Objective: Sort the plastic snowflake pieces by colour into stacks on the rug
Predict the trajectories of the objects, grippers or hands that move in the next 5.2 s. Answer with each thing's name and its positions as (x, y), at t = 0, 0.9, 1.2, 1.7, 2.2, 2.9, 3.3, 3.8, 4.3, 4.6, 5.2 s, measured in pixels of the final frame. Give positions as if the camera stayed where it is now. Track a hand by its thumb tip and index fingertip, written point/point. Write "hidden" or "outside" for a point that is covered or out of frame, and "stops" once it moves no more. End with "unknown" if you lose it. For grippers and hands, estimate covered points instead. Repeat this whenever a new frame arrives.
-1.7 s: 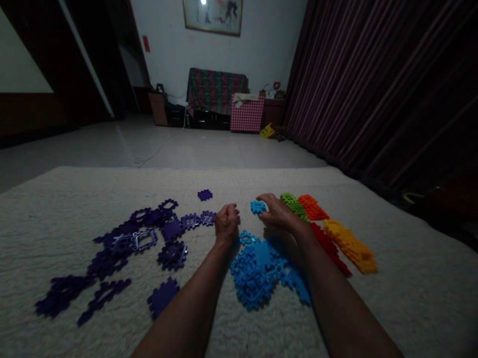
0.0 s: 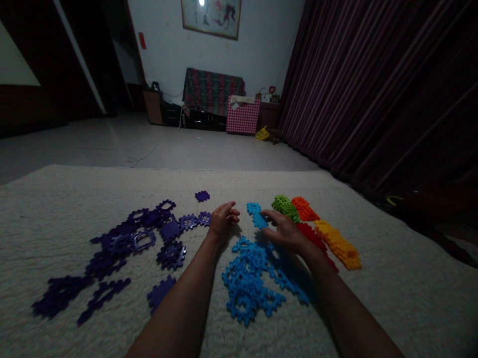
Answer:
solid light blue square piece: (259, 220) (252, 207) (252, 205) (254, 206) (254, 206) (254, 206) (254, 206) hidden hidden hidden hidden
light blue openwork snowflake piece: hidden hidden hidden hidden (260, 249) (260, 224) (259, 224) (254, 204) stops
right hand: (264, 229)/(258, 214) (248, 212)/(253, 196) (249, 210)/(253, 197) (257, 230)/(253, 226) (266, 253)/(264, 255) (256, 225)/(265, 213) (256, 228)/(262, 218) (253, 205)/(259, 201) (247, 207)/(261, 196) (249, 209)/(259, 197) (251, 212)/(261, 197)

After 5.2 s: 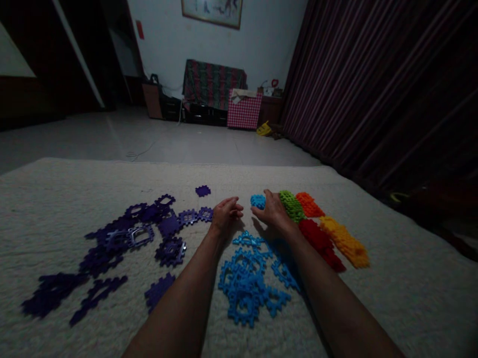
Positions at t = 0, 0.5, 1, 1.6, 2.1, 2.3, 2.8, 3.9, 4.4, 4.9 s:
solid light blue square piece: hidden (324, 305) (324, 305) hidden hidden hidden (302, 279) (301, 274) (281, 218) (259, 196)
bunch of light blue snowflake pieces: (249, 279) (258, 281) (263, 267) (271, 271) (266, 255) (267, 254) (268, 256) (267, 256) (267, 261) (264, 261)
left hand: (239, 198)/(238, 199) (238, 199)/(238, 199) (245, 203)/(242, 201) (253, 248)/(250, 235) (243, 238)/(247, 233) (244, 240)/(249, 237) (245, 239)/(249, 236) (244, 239)/(249, 236) (249, 236)/(251, 243) (241, 228)/(246, 233)
right hand: (254, 207)/(264, 192) (240, 329)/(232, 281) (251, 283)/(243, 254) (282, 289)/(288, 257) (275, 264)/(277, 239) (281, 268)/(279, 242) (299, 287)/(286, 243) (307, 288)/(296, 268) (277, 221)/(280, 213) (258, 198)/(263, 194)

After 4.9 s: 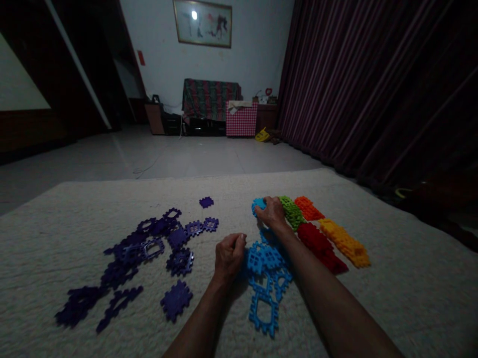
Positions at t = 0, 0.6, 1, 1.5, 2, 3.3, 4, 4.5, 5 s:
light blue square frame piece: (266, 235) (266, 235) (267, 233) (270, 223) (270, 226) (265, 213) stops
right hand: (259, 206)/(263, 201) (268, 224)/(272, 219) (261, 236)/(266, 227) (268, 222)/(269, 214) (272, 234)/(267, 220) (260, 217)/(268, 204) (265, 212)/(268, 205) unknown

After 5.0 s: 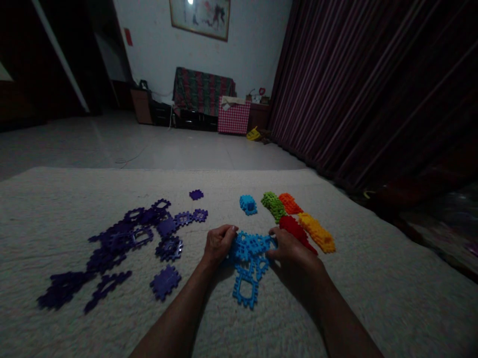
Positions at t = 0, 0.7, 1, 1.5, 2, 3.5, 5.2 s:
light blue square frame piece: (267, 243) (254, 207) (253, 206) (252, 207) (251, 208) hidden hidden
light blue window grid piece: (242, 251) (242, 251) (242, 251) (242, 251) (242, 251) (254, 209) (252, 210)
right hand: (271, 252)/(268, 237) (249, 212)/(258, 200) (248, 212)/(256, 199) (248, 212)/(257, 199) (255, 217)/(253, 216) (250, 215)/(258, 202) (262, 244)/(263, 238)

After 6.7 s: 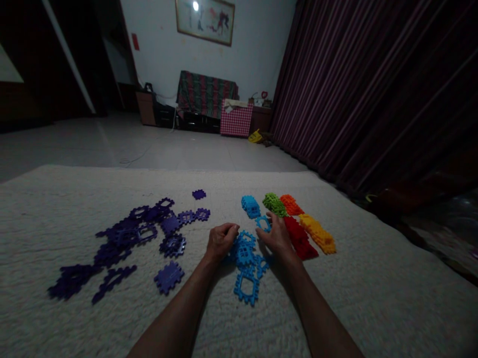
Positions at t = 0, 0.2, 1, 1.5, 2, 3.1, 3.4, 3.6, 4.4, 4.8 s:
light blue square frame piece: (264, 225) (257, 213) stops
light blue square frame piece: hidden hidden hidden hidden hidden (248, 243) (248, 241) (248, 238) (257, 231) (259, 243)
bunch of light blue snowflake pieces: (246, 255) (246, 255) (246, 255) (246, 255) (246, 255) (246, 255) (248, 262) (246, 260) (247, 262) (247, 265)
left hand: (237, 226)/(240, 231) (237, 226)/(240, 231) (238, 226)/(240, 232) (235, 224)/(239, 227) (235, 224)/(238, 227) (240, 227)/(246, 228) (236, 233)/(241, 227) (238, 238)/(243, 238) (242, 236)/(243, 228) (243, 242)/(248, 240)
right hand: (259, 227)/(265, 213) (254, 216)/(261, 204) (251, 215)/(261, 203) (258, 212)/(263, 205) (259, 213)/(261, 207) (262, 229)/(258, 225) (257, 243)/(252, 236) (255, 244)/(250, 233) (267, 234)/(262, 231) (268, 240)/(262, 241)

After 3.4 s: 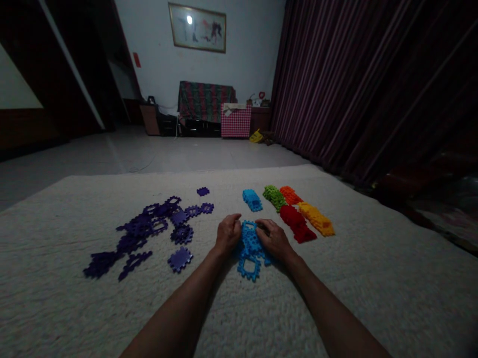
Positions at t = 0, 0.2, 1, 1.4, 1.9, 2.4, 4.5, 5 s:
light blue square frame piece: (249, 228) (249, 225) (256, 217) (259, 228) (260, 229) (259, 231) (260, 211) (260, 211)
left hand: (238, 221)/(243, 217) (241, 226)/(245, 227) (244, 224)/(245, 217) (245, 229)/(249, 228) stops
right hand: (257, 229)/(253, 224) (256, 230)/(252, 222) (265, 220)/(261, 218) (267, 226)/(262, 227) (259, 229)/(260, 222) (259, 236)/(260, 225) (260, 228)/(259, 222) (263, 264)/(259, 244)

